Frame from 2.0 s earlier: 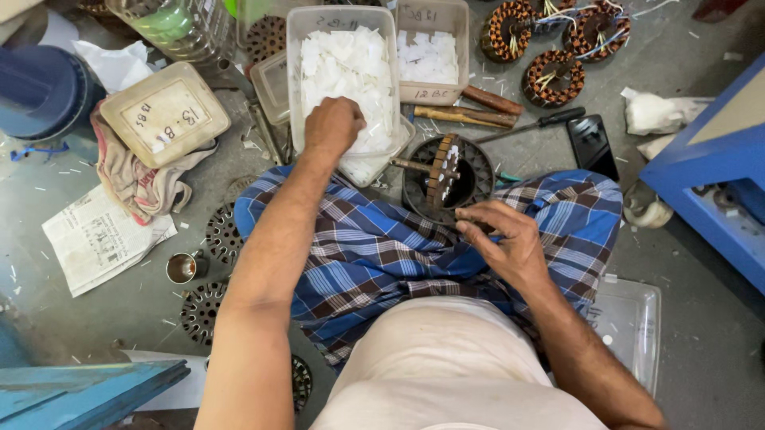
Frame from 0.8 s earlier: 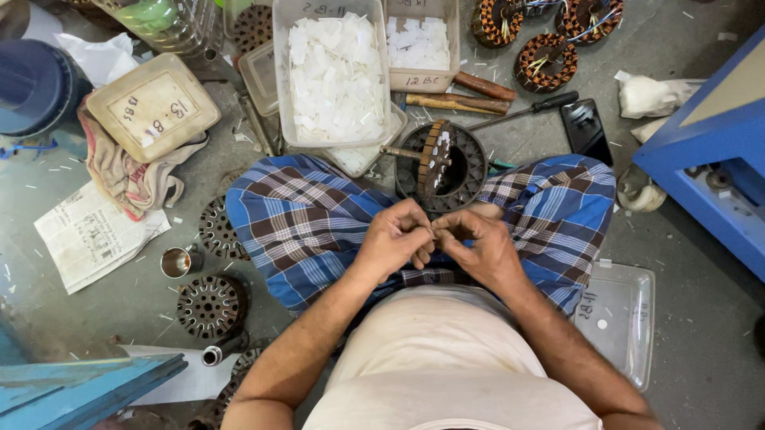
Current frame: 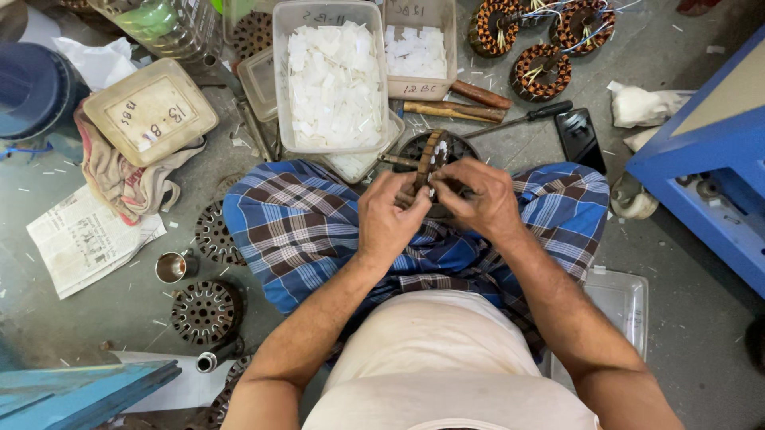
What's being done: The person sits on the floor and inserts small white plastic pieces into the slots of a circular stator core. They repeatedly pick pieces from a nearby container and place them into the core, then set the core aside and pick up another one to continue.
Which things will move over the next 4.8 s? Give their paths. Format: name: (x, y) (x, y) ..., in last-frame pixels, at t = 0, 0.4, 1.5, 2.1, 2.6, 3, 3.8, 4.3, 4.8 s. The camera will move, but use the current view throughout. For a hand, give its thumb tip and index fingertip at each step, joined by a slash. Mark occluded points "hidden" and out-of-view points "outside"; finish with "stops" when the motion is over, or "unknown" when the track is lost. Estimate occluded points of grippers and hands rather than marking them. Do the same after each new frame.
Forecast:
small white plastic piece: hidden hidden hidden hidden hidden hidden (440, 221) (433, 233) (431, 186)
left hand: (426, 190)/(418, 179) (425, 188)/(415, 172) (430, 186)/(415, 161) (338, 121)/(338, 115) (334, 100)/(322, 106) (339, 99)/(340, 96) (435, 228)/(435, 221) (431, 229)/(423, 226) (425, 195)/(415, 175)
right hand: (439, 183)/(442, 171) (436, 176)/(438, 158) (443, 179)/(439, 164) (456, 203)/(457, 188) (459, 203)/(460, 189) (458, 210)/(457, 195) (448, 229)/(452, 221) (439, 247)/(438, 222) (439, 192)/(443, 178)

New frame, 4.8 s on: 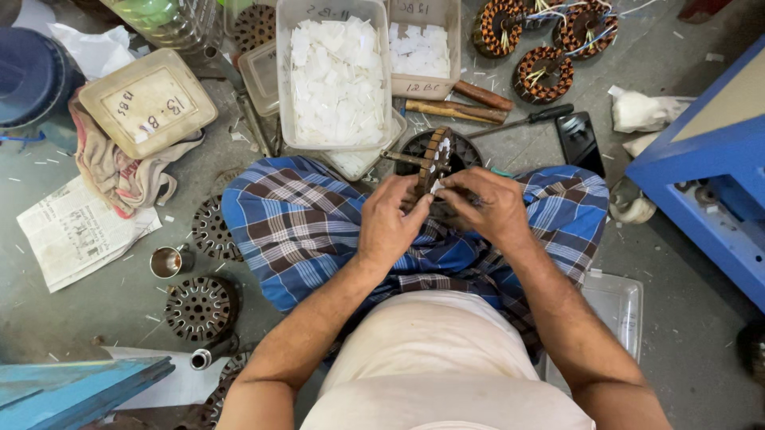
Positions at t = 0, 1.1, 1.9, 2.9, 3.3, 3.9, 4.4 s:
small white plastic piece: hidden hidden hidden hidden hidden (432, 186) (442, 228)
left hand: (429, 197)/(419, 176) (428, 192)/(422, 172) (433, 190)/(419, 163) (346, 141)/(342, 121) (344, 102)/(340, 100) (421, 191)/(418, 192) (438, 228)/(437, 224)
right hand: (443, 193)/(447, 180) (440, 177)/(440, 166) (444, 179)/(448, 162) (469, 212)/(470, 200) (468, 213)/(470, 201) (453, 208)/(455, 192) (447, 228)/(449, 224)

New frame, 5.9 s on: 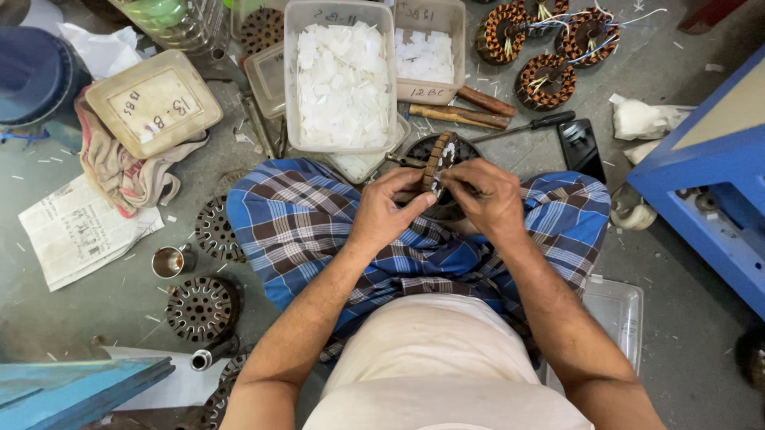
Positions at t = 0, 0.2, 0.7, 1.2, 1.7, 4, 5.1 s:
brown-edged stator core with shaft: (439, 165) (440, 165) (443, 164) (434, 189) (387, 183) (726, 407) (726, 407)
left hand: (434, 199)/(428, 175) (433, 199)/(427, 178) (435, 200)/(422, 174) (436, 219)/(423, 189) (350, 201)/(344, 194) (241, 380)/(229, 367) (254, 365)/(231, 338)
right hand: (447, 182)/(447, 171) (443, 182)/(445, 171) (449, 188)/(449, 174) (423, 152)/(424, 140) (373, 172)/(367, 140) (691, 19)/(690, 16) (579, 194)/(595, 187)

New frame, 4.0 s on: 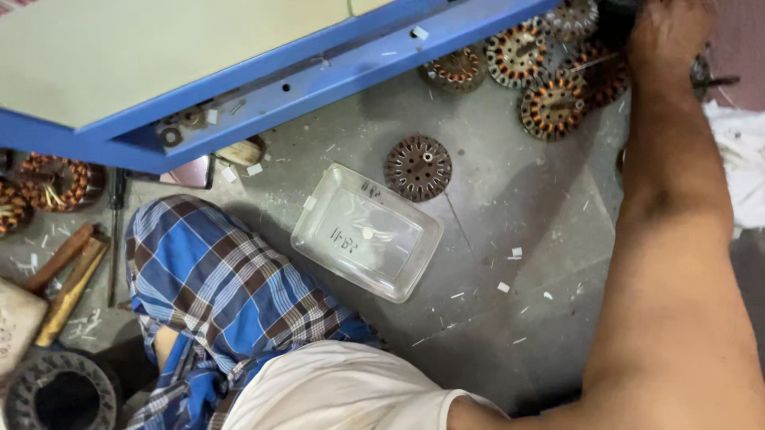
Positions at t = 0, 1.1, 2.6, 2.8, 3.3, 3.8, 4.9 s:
blue-edged stator core with shaft: hidden (522, 191) (470, 267) (486, 296) (469, 237) (439, 200) (413, 196)
left hand: (235, 400)/(221, 388) (240, 389)/(213, 364) (434, 224)/(422, 248) (434, 268)/(403, 263) (446, 226)/(435, 214) (441, 218)/(419, 205) (433, 234)/(423, 210)
right hand: (664, 2)/outside (563, 188)/(579, 180) (465, 259)/(472, 240) (485, 266)/(490, 245) (473, 184)/(479, 158) (475, 170)/(480, 150) (382, 146)/(374, 139)

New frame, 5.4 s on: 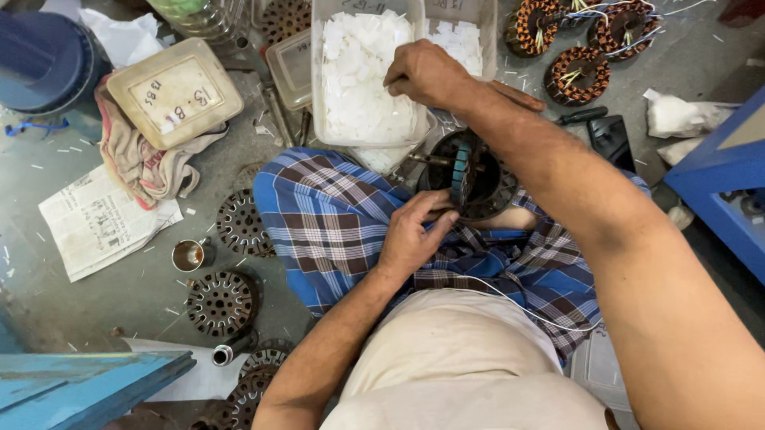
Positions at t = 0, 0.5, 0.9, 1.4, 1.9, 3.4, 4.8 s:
blue-edged stator core with shaft: (463, 173) (480, 175) (480, 175) (480, 175) (480, 175) (457, 167) (461, 153)
small white plastic piece: hidden (396, 74) (425, 116) (468, 232) (468, 243) (459, 172) hidden
left hand: (456, 213)/(452, 192) (428, 185)/(427, 169) (413, 169)/(413, 152) (459, 242)/(460, 230) (466, 248)/(461, 245) (454, 197)/(442, 164) (461, 186)/(445, 156)
right hand: (388, 90)/(384, 82) (395, 80)/(394, 63) (423, 120)/(428, 107) (474, 241)/(470, 224) (478, 249)/(479, 236) (469, 181)/(473, 158) (469, 180)/(467, 165)

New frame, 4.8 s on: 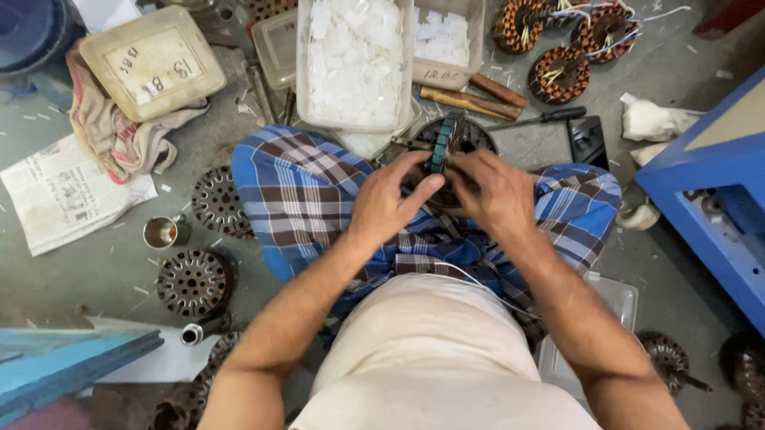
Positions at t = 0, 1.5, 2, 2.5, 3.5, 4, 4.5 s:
small white plastic piece: hidden (417, 273) (443, 242) (447, 226) (454, 157) (448, 162) (448, 163)
left hand: (443, 179)/(430, 149) (424, 209)/(446, 220) (431, 226)/(443, 223) (439, 230)/(441, 226) (450, 181)/(440, 154) (444, 177)/(439, 147) (443, 189)/(435, 159)
right hand: (451, 174)/(450, 159) (423, 285)/(423, 258) (450, 250)/(447, 235) (449, 240)/(457, 229) (460, 165)/(465, 153) (457, 162)/(460, 153) (452, 172)/(458, 147)

